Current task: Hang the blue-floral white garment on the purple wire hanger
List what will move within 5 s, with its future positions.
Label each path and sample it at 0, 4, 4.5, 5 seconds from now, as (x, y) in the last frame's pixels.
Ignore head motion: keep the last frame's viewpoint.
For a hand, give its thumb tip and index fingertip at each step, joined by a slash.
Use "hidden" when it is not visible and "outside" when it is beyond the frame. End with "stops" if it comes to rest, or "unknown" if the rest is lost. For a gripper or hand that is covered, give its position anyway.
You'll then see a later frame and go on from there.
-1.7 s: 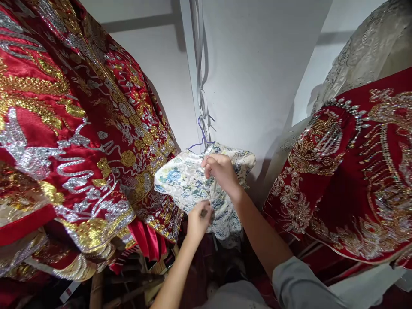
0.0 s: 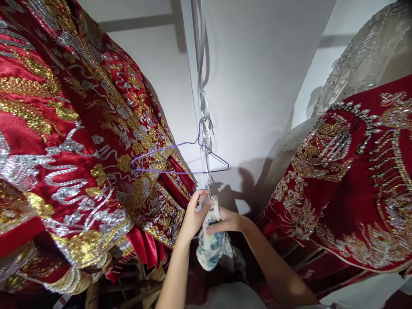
blue-floral white garment: (214, 240) (199, 209) (198, 199) (197, 202)
left hand: (211, 202)/(211, 196) (184, 219)/(181, 213) (195, 223)/(192, 214) (188, 226)/(177, 220)
right hand: (207, 232)/(199, 217) (252, 168)/(249, 170) (212, 207)/(215, 220) (216, 211)/(223, 226)

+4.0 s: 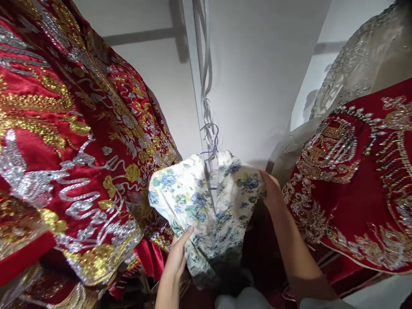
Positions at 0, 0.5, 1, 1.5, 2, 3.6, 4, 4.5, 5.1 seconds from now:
blue-floral white garment: (207, 216) (205, 206) (205, 209) (218, 194) (219, 198) (235, 243) (213, 231) (222, 214) (224, 210)
purple wire hanger: (210, 161) (210, 161) (210, 161) (210, 161) (210, 161) (210, 161) (210, 161) (210, 161) (238, 164)
left hand: (192, 228)/(189, 221) (204, 231)/(199, 222) (197, 235)/(185, 229) (227, 220)/(229, 227) (214, 189)/(217, 178) (227, 235)/(226, 240) (194, 211)/(191, 220) (183, 206)/(184, 204) (193, 173)/(195, 168)
right hand: (259, 172)/(255, 174) (221, 213)/(224, 227) (225, 217)/(234, 234) (225, 198)/(226, 210) (223, 165)/(222, 179) unknown

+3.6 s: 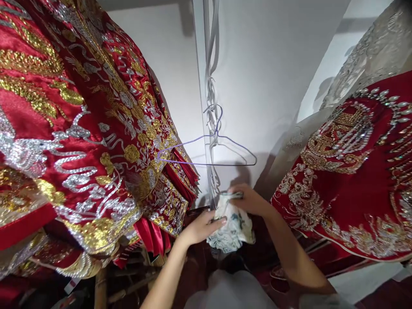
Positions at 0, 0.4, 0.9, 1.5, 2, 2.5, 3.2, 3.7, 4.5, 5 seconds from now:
blue-floral white garment: (230, 225) (210, 213) (220, 199) (221, 195) (241, 184) (236, 186) (241, 194) (222, 192) (204, 189) (213, 182)
purple wire hanger: (211, 148) (211, 148) (211, 148) (230, 146) (220, 142) (219, 142) hidden hidden (225, 136) (225, 136)
left hand: (223, 217)/(221, 222) (192, 193)/(189, 202) (181, 189)/(183, 187) (192, 157)/(195, 153) (179, 151)/(181, 152) (185, 163)/(180, 159) unknown

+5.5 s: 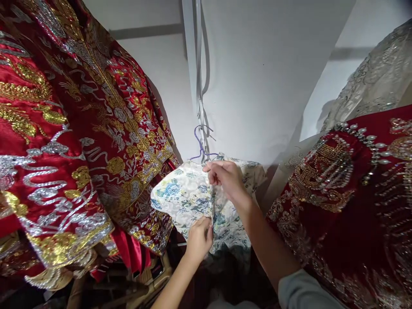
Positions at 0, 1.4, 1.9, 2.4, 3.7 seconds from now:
blue-floral white garment: (206, 202) (197, 197) (217, 232) (210, 238) (199, 207)
left hand: (210, 226)/(212, 233) (146, 191)/(150, 193) (202, 202)/(206, 206) (201, 233)/(202, 238) (170, 186)/(171, 187)
right hand: (208, 166)/(204, 174) (201, 210)/(201, 217) (215, 200)/(212, 211) (221, 220)/(217, 212) (222, 184)/(230, 191)

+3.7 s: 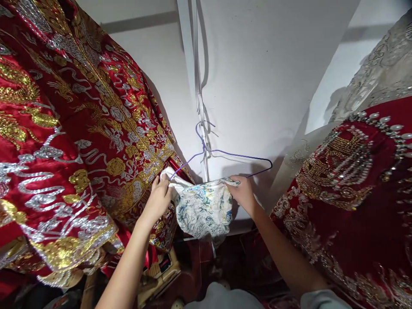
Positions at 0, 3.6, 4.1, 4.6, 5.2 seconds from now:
blue-floral white garment: (203, 206) (166, 233) (198, 214) (194, 215) (188, 197)
purple wire hanger: (212, 165) hidden (215, 154) (202, 158) (202, 158)
right hand: (225, 182)/(234, 189) (212, 191)/(209, 177) (268, 172)/(259, 176) (252, 176)/(248, 179) (198, 205)/(200, 217)

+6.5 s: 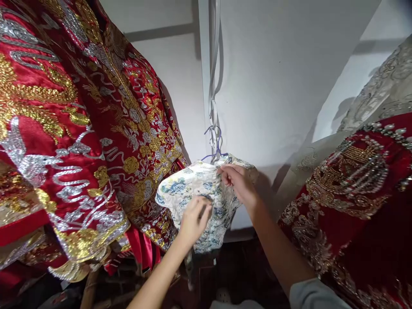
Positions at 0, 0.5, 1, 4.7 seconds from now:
blue-floral white garment: (206, 196) (214, 201) (220, 192) (216, 230)
purple wire hanger: (216, 156) (221, 154) (240, 147) (220, 206)
left hand: (208, 206)/(211, 205) (214, 156)/(213, 157) (231, 149)/(230, 156) unknown
right hand: (221, 165)/(218, 173) (225, 165)/(222, 173) (231, 166)/(228, 174) (247, 226)/(246, 223)

